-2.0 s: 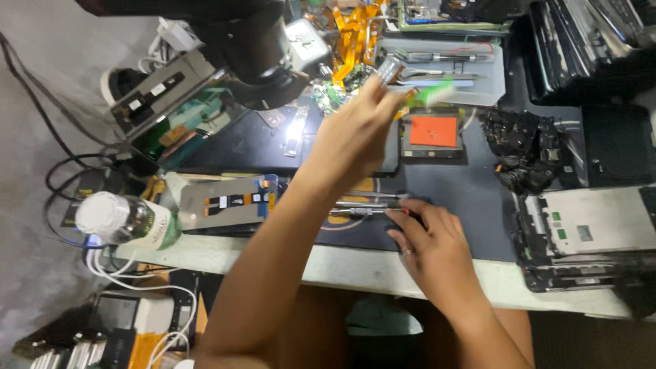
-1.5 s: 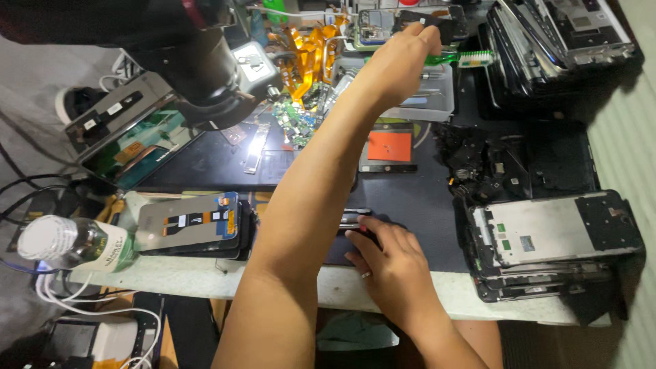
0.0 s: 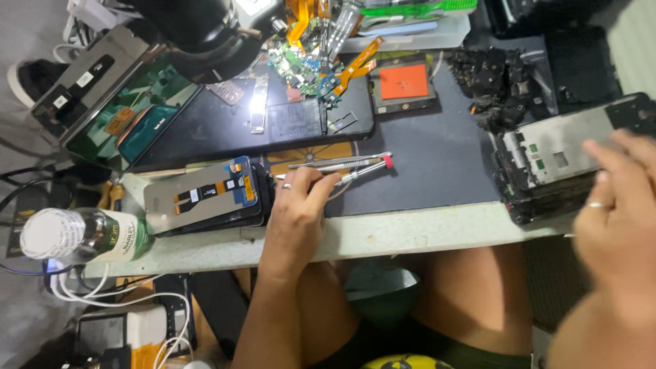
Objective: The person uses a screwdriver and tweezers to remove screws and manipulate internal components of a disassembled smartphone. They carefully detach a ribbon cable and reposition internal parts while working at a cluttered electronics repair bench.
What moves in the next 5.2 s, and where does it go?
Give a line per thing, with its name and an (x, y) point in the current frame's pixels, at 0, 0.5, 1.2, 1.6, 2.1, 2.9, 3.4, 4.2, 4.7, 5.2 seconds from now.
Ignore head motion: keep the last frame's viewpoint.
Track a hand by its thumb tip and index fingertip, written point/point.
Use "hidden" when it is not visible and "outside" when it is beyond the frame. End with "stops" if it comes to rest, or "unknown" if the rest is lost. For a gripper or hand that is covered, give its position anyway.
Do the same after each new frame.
red-capped screwdriver: (359, 172) (357, 176) (357, 170) (355, 170) (355, 172) (338, 155) (338, 156) (340, 162) (342, 161) (333, 159)
phone frame with silver plate: (579, 141) (562, 147) (393, 223) (383, 216) (383, 216) (383, 216) (383, 216) (383, 216) (385, 220) (463, 168)
knurled metal craft knife: (338, 166) (338, 166) (338, 166) (338, 166) (338, 166) (351, 175) (345, 179) (346, 169) stops
thin metal spudger: (336, 161) (336, 161) (336, 161) (336, 161) (336, 161) (352, 172) (346, 173) (355, 162) (360, 156) (360, 156)
left hand: (323, 196)/(337, 173) (318, 199)/(335, 178) (316, 192)/(330, 177) (317, 190)/(327, 176) (323, 190)/(327, 175) (309, 179)/(306, 169) (307, 180)/(306, 170) (305, 184)/(303, 176) (307, 185)/(306, 178) (299, 184)/(298, 176)
right hand: (593, 183)/(586, 155) (558, 160)/(539, 104) (412, 253)/(390, 195) (513, 214)/(528, 194) (384, 181)/(387, 174) (372, 168)/(376, 146) (376, 181)/(368, 166) (364, 177)/(364, 167) (370, 248)/(371, 213) (507, 139)/(499, 149)

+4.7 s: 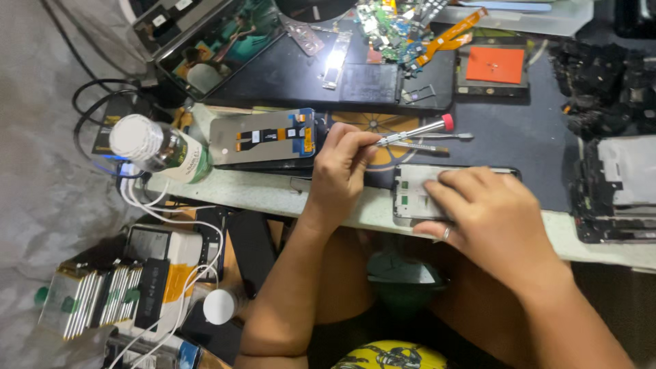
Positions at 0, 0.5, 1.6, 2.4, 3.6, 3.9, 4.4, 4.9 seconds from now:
red-capped screwdriver: (413, 132) (405, 129) (404, 130) (400, 125) (363, 116) (362, 125) (370, 130) (366, 132)
phone frame with silver plate: (454, 195) (553, 160) (538, 159) (448, 179) (461, 171) (459, 176) stops
left hand: (375, 147)/(376, 139) (367, 145)/(368, 136) (365, 144)/(367, 134) (361, 147)/(364, 137) (387, 140)/(381, 117) (387, 143)/(376, 130) (396, 153)/(382, 142) (394, 153)/(376, 127)
right hand: (422, 223)/(433, 189) (614, 139)/(600, 149) (596, 173)/(613, 175) (410, 210)/(406, 171) (410, 192)/(411, 157) (412, 191)/(419, 159) (420, 172)/(426, 161) (422, 171)/(427, 166)

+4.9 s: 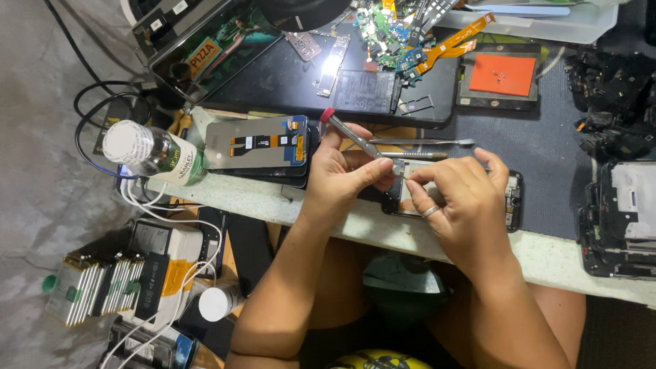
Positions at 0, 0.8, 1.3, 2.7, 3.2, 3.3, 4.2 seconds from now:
red-capped screwdriver: (357, 139) (363, 150) (350, 143) (355, 147) stops
left hand: (383, 163)/(368, 134) (381, 162)/(375, 145) (370, 147)/(364, 132) (374, 160)/(328, 126) (379, 165)/(340, 131) (379, 166)/(340, 131) (373, 161)/(335, 128)
right hand: (411, 185)/(417, 180) (416, 178)/(425, 180) (526, 70)/(533, 60) (489, 38)/(493, 32) (495, 37)/(496, 34) (496, 38)/(503, 36) (437, 180)/(449, 157)

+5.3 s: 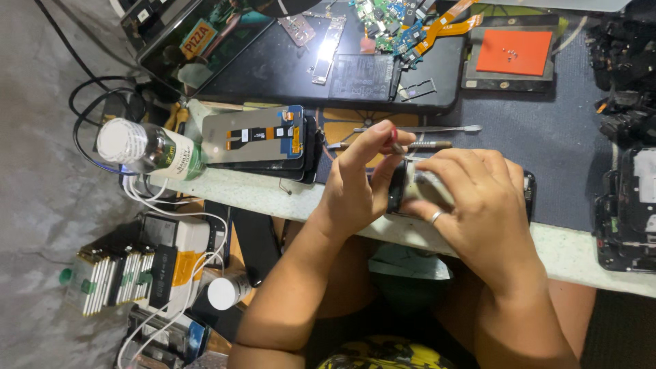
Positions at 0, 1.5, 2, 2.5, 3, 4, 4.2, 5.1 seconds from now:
red-capped screwdriver: (398, 147) (401, 134) (399, 131) (411, 132) (414, 133) (393, 132) (401, 135) (393, 136)
left hand: (400, 156)/(387, 123) (416, 141)/(409, 101) (411, 138)/(408, 101) (417, 141)/(415, 106) (418, 143)/(416, 108) (404, 147)/(376, 101) (408, 153)/(380, 102) (394, 147)/(382, 107)
right hand: (410, 207)/(423, 167) (412, 181)/(422, 159) (412, 181)/(422, 160) (416, 182)/(427, 158) (419, 179)/(429, 157) (426, 179)/(432, 159) (428, 177)/(433, 164) (431, 175)/(434, 168)

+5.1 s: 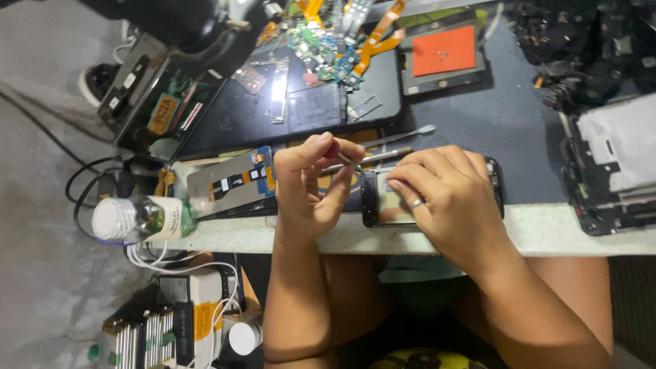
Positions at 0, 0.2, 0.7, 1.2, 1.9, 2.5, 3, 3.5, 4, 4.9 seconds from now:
right hand: (395, 187)/(396, 180) (394, 186)/(395, 179) (394, 186)/(395, 179) (393, 186)/(394, 179) (391, 188)/(394, 180) (391, 188)/(394, 180) (391, 187)/(394, 179) (394, 186)/(395, 176) (398, 182)/(399, 173) (377, 177)/(382, 168)

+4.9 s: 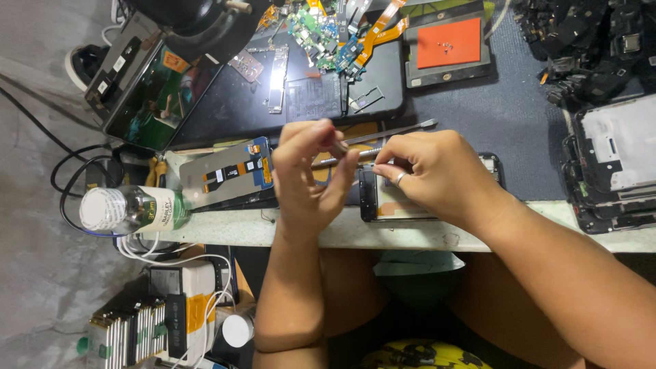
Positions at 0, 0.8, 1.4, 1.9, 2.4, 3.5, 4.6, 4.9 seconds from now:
red-capped screwdriver: (339, 147) (327, 144) (333, 144) (330, 148) (303, 137) (330, 141) (332, 137) (331, 135)
left hand: (357, 151)/(322, 124) (345, 151)/(290, 127) (351, 148)/(312, 119) (348, 154)/(295, 128) (331, 144)/(264, 126) (350, 145)/(311, 121) (350, 144)/(309, 118) (349, 140)/(306, 115)
right hand: (380, 171)/(385, 162) (385, 163)/(383, 150) (388, 160)/(385, 151) (377, 173)/(372, 159) (395, 142)/(393, 138) (404, 174)/(397, 163) (409, 162)/(401, 150) (409, 163)/(398, 155)

